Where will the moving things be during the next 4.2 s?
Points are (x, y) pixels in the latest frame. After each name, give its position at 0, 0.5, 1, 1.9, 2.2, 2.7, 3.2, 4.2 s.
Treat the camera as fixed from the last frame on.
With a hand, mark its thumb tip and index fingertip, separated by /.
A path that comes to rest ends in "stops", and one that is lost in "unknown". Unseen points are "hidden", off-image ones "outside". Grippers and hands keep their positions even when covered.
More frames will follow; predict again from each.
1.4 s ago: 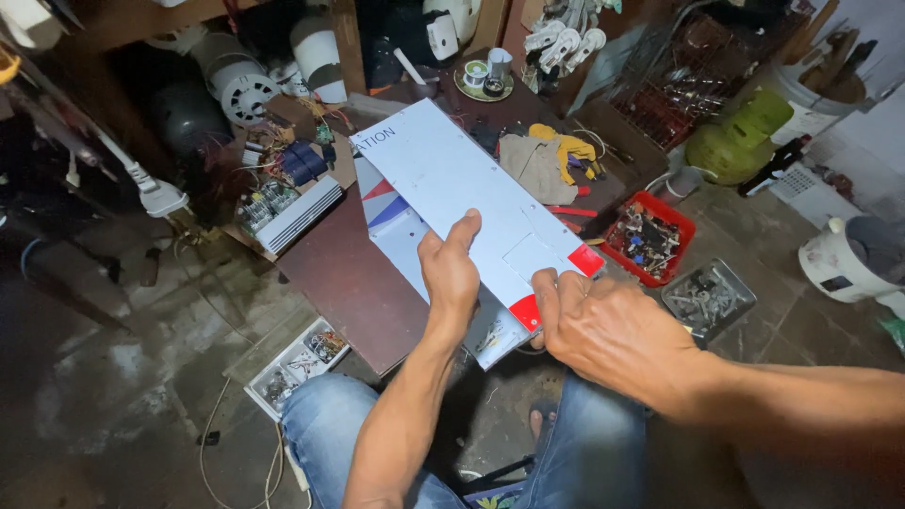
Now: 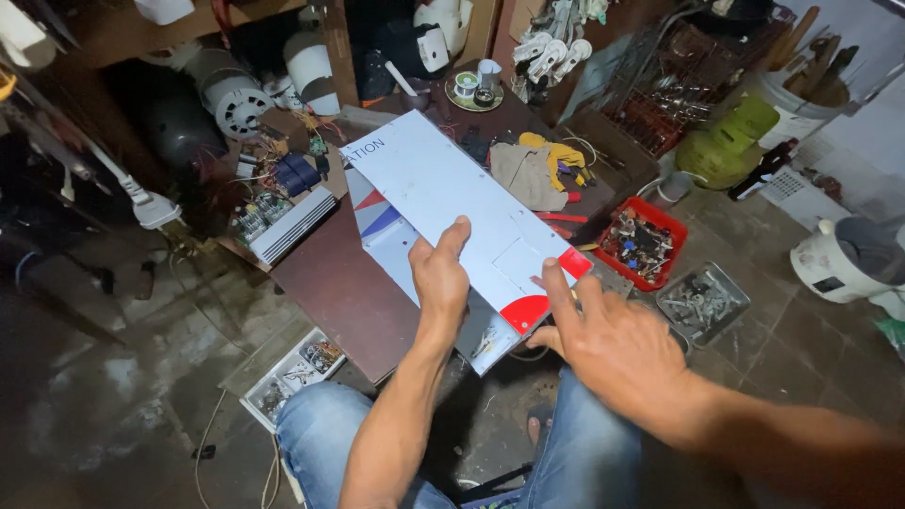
white folded panel casing with red and blue print: (457, 223) (449, 221) (450, 222) (449, 223) (447, 222) (454, 222) (459, 223) (479, 235)
yellow utility knife: hidden hidden hidden hidden (605, 285) (614, 295) (549, 284) (589, 256)
left hand: (461, 222)/(467, 218) (481, 208)/(446, 218) (483, 207)/(449, 217) (471, 220)/(451, 222) (468, 222)/(450, 225) (466, 224)/(448, 224) (484, 211)/(455, 215) (491, 303)/(498, 288)
right hand: (525, 342)/(552, 266) (527, 352)/(508, 239) (527, 350)/(507, 242) (526, 298)/(522, 260) (533, 298)/(542, 280) (543, 299)/(559, 300) (526, 339)/(546, 254) (583, 265)/(576, 241)

